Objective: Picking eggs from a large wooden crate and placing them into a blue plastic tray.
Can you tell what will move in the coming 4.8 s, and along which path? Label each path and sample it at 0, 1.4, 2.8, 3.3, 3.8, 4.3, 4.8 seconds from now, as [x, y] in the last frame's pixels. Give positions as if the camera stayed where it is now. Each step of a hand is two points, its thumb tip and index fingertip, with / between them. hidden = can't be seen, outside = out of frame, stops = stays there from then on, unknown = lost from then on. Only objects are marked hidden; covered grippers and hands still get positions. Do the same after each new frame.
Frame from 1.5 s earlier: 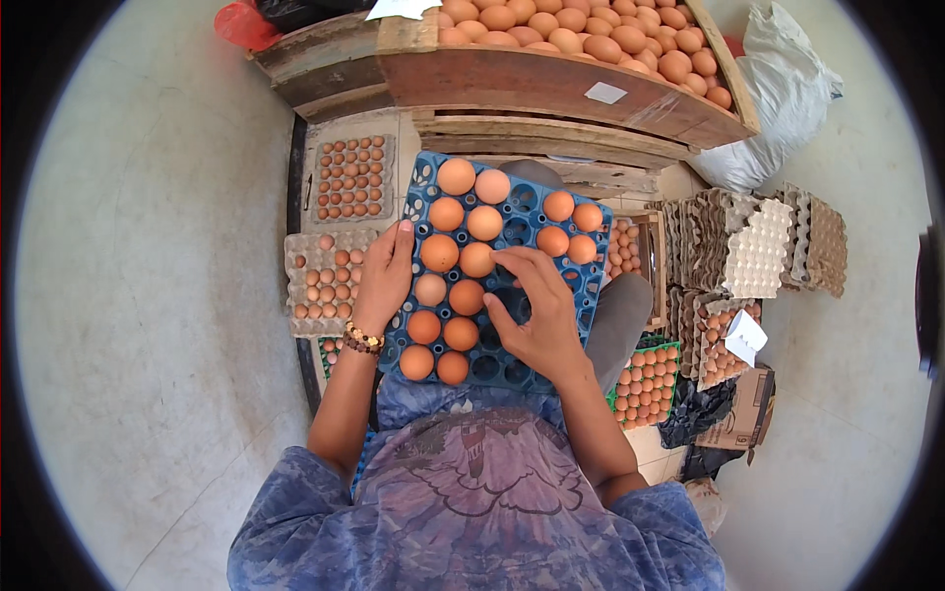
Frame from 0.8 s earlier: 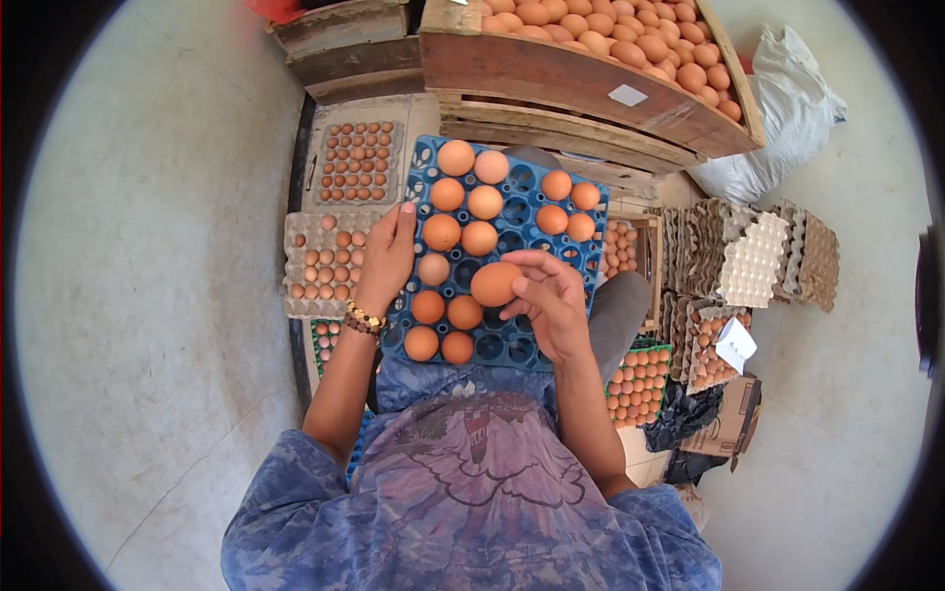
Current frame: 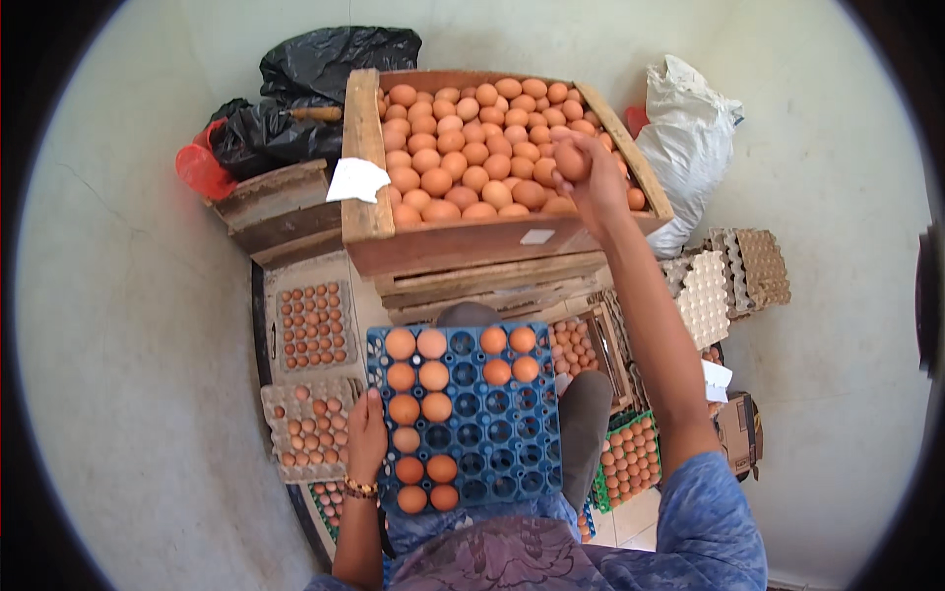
brown egg: [442, 468] [442, 468] [584, 135] [567, 129] hidden hidden hidden
light brown egg: [400, 343] [400, 343] [400, 343] [400, 343] [400, 343] [412, 342] [454, 293]
right hand: [580, 139]/[558, 141] [443, 441]/[430, 420] [580, 139]/[585, 117] [566, 139]/[569, 116] [474, 340]/[462, 318] [426, 356]/[407, 325] [476, 280]/[441, 262]

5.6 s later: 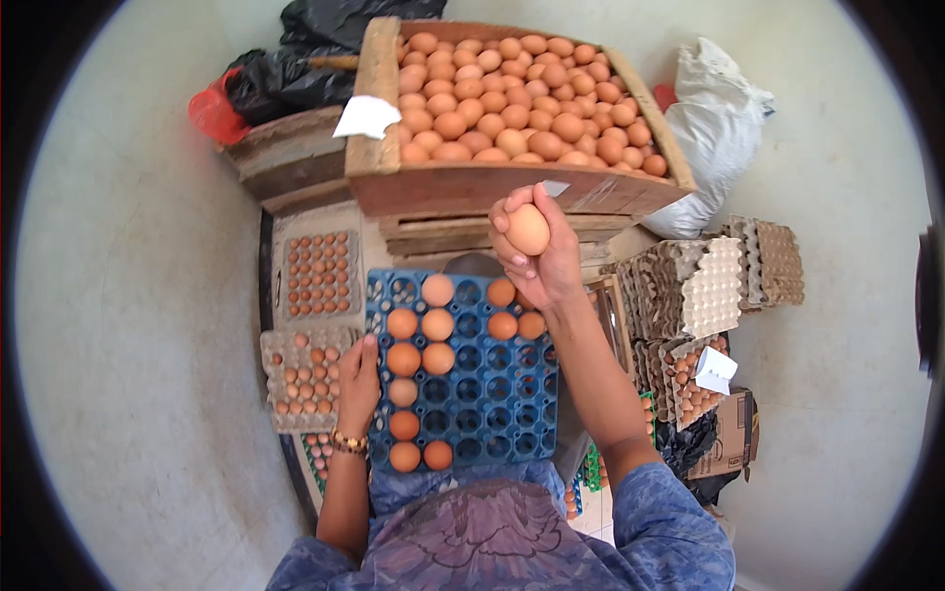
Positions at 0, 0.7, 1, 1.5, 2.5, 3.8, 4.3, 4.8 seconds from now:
light brown egg: [527, 229] [587, 104] stops
pale pinkish egg: [437, 290] [437, 290] [437, 290] [439, 292] [465, 293] stops
light brown egg: [437, 324] [437, 324] [437, 324] [437, 324] [437, 324] [590, 144] [554, 98] [550, 105]
right hand: [549, 180]/[517, 195] [587, 115]/[589, 90] [611, 116]/[616, 108] [469, 316]/[451, 287] [471, 322]/[457, 293] [604, 142]/[586, 123] [552, 105]/[565, 88] [503, 150]/[504, 134]

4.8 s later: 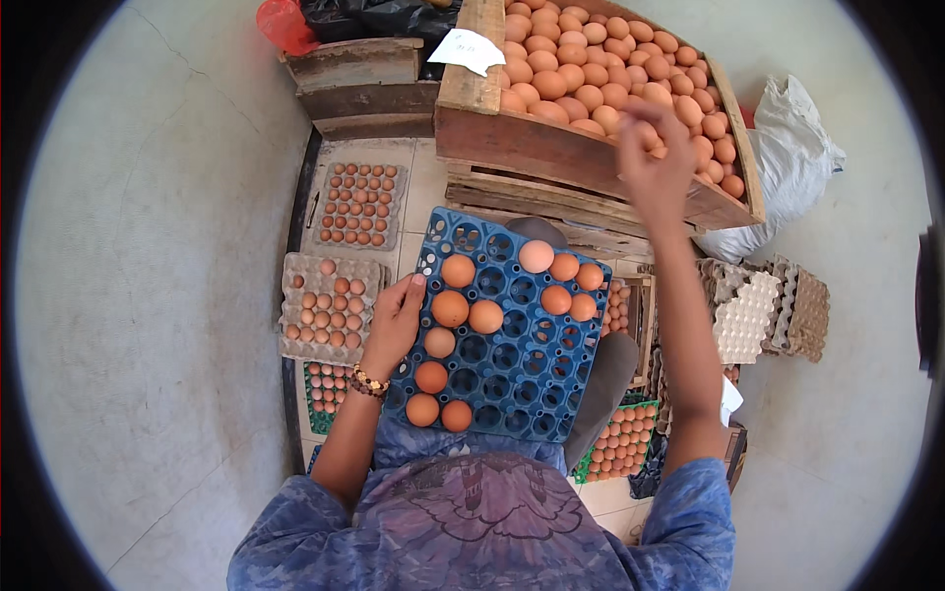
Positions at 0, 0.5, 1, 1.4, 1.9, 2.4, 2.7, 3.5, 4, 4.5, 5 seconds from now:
light brown egg: [688, 111] [688, 111] [688, 111] [688, 111] [688, 111] [688, 111] [689, 110] [828, 171] [861, 238] [858, 248] [839, 250]
brown egg: [458, 270] [460, 274] [606, 254] [620, 233] [708, 149] [689, 130] [688, 134] hidden hidden hidden hidden
right hand: [617, 128]/[621, 112] [466, 292]/[450, 279] [622, 217]/[608, 224] [669, 218]/[633, 182] [692, 150]/[722, 129] [690, 143]/[697, 104] [700, 113]/[710, 105] [833, 192]/[836, 139] [831, 251]/[865, 190] [808, 240]/[874, 212] [773, 248]/[842, 204]

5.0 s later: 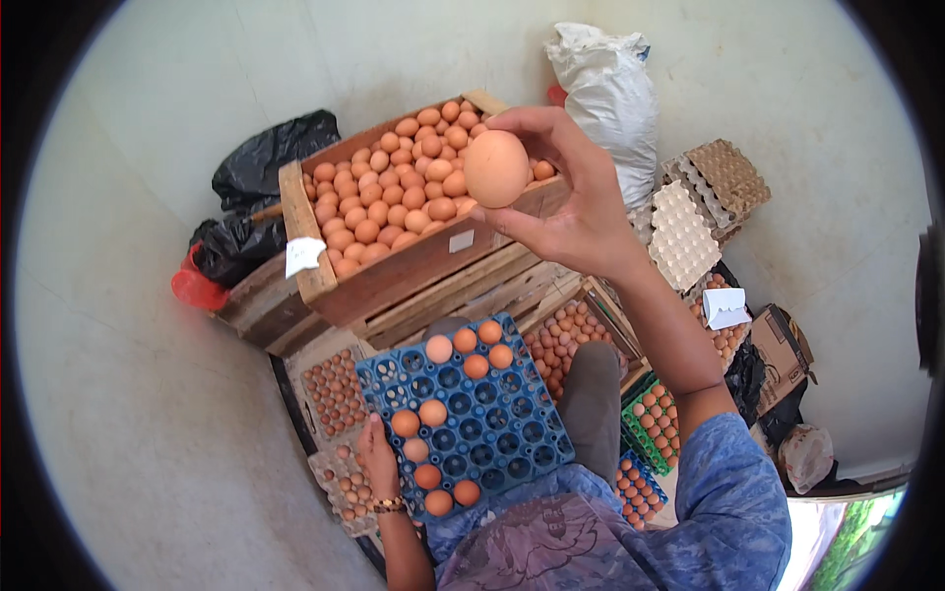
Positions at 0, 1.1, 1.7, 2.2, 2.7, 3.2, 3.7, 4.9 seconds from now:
light brown egg: [495, 168] [443, 368] stops
brown egg: [405, 423] [405, 423] [405, 423] [392, 412] [406, 354] stops
light brown egg: [433, 412] [433, 412] [433, 412] [433, 412] [433, 412] [430, 407] [416, 385] [417, 380]
left hand: [372, 413]/[386, 428] [374, 409]/[389, 431] [385, 422]/[365, 404] [395, 412]/[387, 394] [419, 359]/[404, 339] [437, 420]/[429, 391] [419, 398]/[413, 370] [392, 408]/[381, 390]
right hand: [486, 215]/[491, 132] [461, 378]/[452, 355] [526, 370]/[531, 346] stops

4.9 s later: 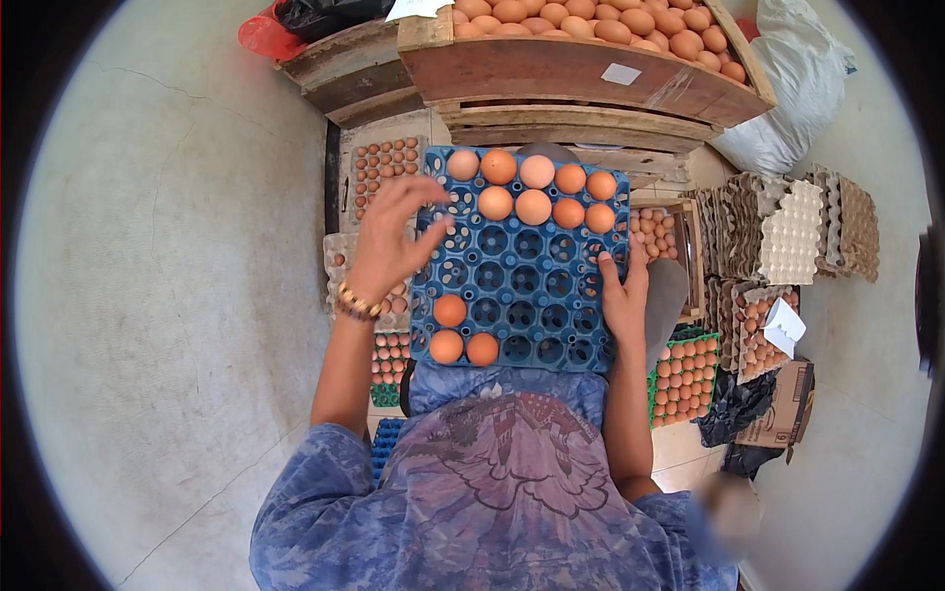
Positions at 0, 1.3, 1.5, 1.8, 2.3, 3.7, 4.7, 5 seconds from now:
brown egg: [449, 310] [440, 214] [449, 205] [456, 202] stops
brown egg: [446, 346] [446, 346] [446, 346] [446, 346] [445, 348] [543, 15] [601, 5] [603, 8]
left hand: [445, 223]/[443, 198] [448, 232]/[437, 187] [468, 216]/[446, 168] [463, 214]/[459, 183] [451, 373]/[458, 334] [561, 36]/outside [614, 15]/outside [615, 12]/outside

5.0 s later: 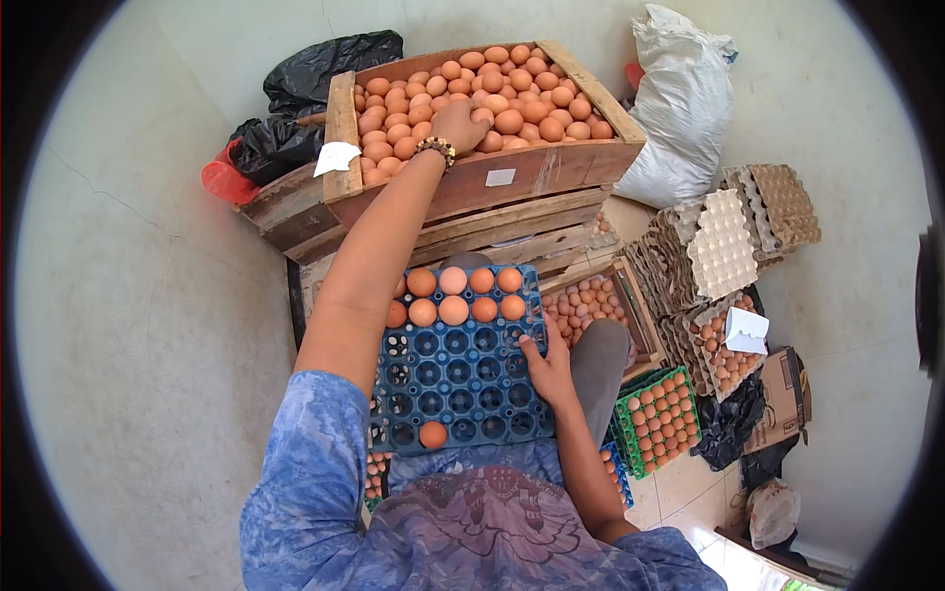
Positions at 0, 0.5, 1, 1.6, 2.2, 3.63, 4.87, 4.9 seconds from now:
brown egg: [433, 434] [433, 434] [433, 437] [400, 393] [400, 386] [377, 357] [468, 143] [466, 143]
left hand: [490, 119]/[478, 109] [458, 206]/[455, 180] [442, 460]/[437, 425] [402, 412]/[400, 363] [404, 403]/[401, 356] [393, 368]/[377, 330] [471, 155]/[484, 136] [471, 154]/[483, 135]

